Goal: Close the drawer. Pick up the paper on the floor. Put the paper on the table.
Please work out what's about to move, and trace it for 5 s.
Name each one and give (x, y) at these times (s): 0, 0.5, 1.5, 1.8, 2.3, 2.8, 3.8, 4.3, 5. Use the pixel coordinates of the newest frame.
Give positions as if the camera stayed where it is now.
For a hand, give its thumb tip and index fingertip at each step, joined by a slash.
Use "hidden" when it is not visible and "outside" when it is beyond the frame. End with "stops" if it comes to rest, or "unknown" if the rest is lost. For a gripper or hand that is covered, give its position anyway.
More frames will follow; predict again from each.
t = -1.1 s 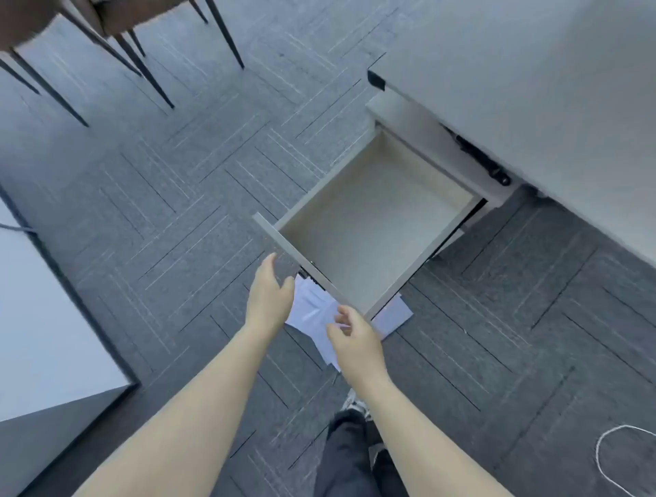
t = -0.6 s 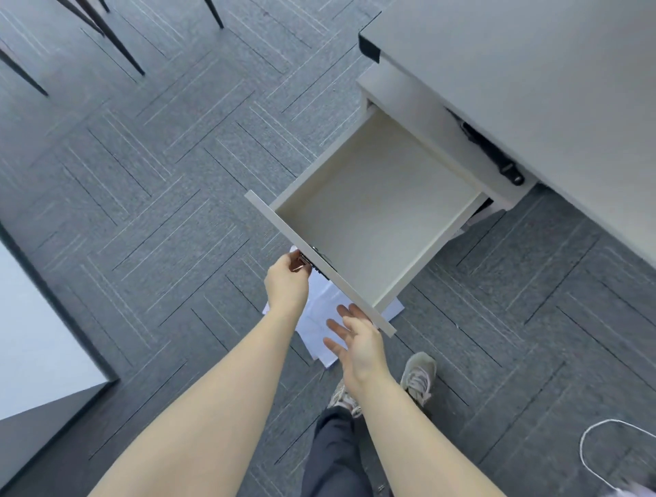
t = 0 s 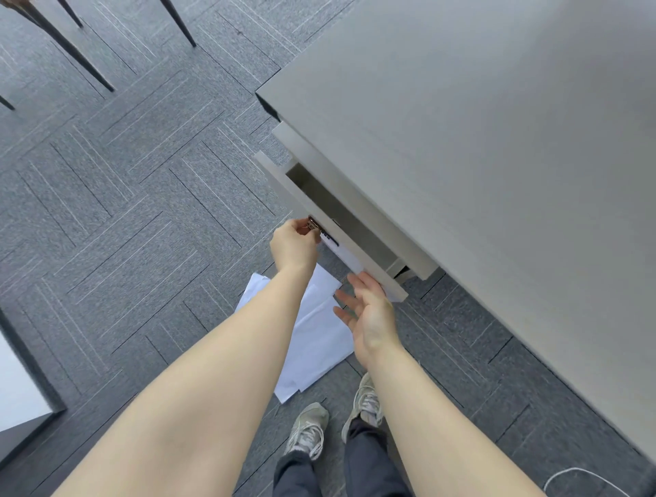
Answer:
light grey cabinet drawer: (333, 225) (349, 214) (345, 217) hidden hidden hidden hidden hidden hidden
stack of white paper sheets: (311, 330) (311, 330) (311, 330) (311, 330) (299, 321) (295, 312) (243, 228) outside outside
left hand: (316, 235)/(315, 223) (334, 215)/(337, 210) (222, 298)/(225, 295) (214, 321)/(213, 318) (253, 306)/(240, 303) (262, 316)/(264, 313) (129, 282)/(149, 265) unknown
right hand: (357, 288)/(359, 271) (379, 278)/(378, 252) (312, 328)/(314, 319) (285, 367)/(299, 364) (310, 352)/(323, 362) (296, 332)/(304, 336) (219, 305)/(217, 292) unknown

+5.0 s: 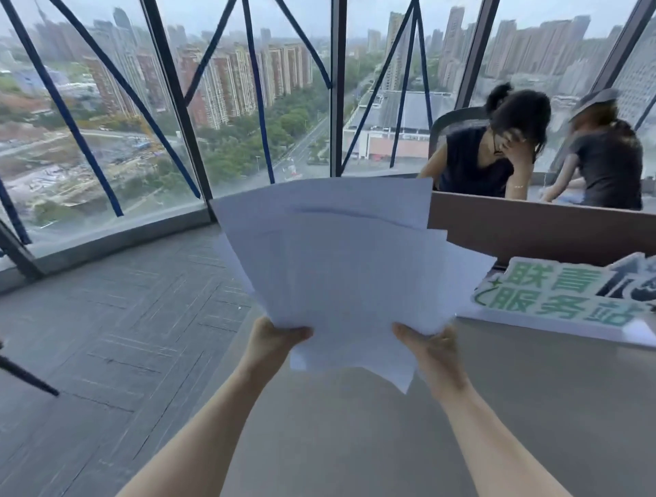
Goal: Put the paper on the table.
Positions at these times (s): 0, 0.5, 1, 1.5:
stack of white paper sheets: (351, 279) (346, 322) (293, 346) (284, 344)
left hand: (315, 339)/(310, 326) (316, 329)/(315, 320) (267, 326)/(265, 324) (251, 326)/(251, 321)
right hand: (391, 329)/(391, 318) (370, 329)/(368, 315) (327, 330)/(326, 324) (314, 331)/(318, 330)

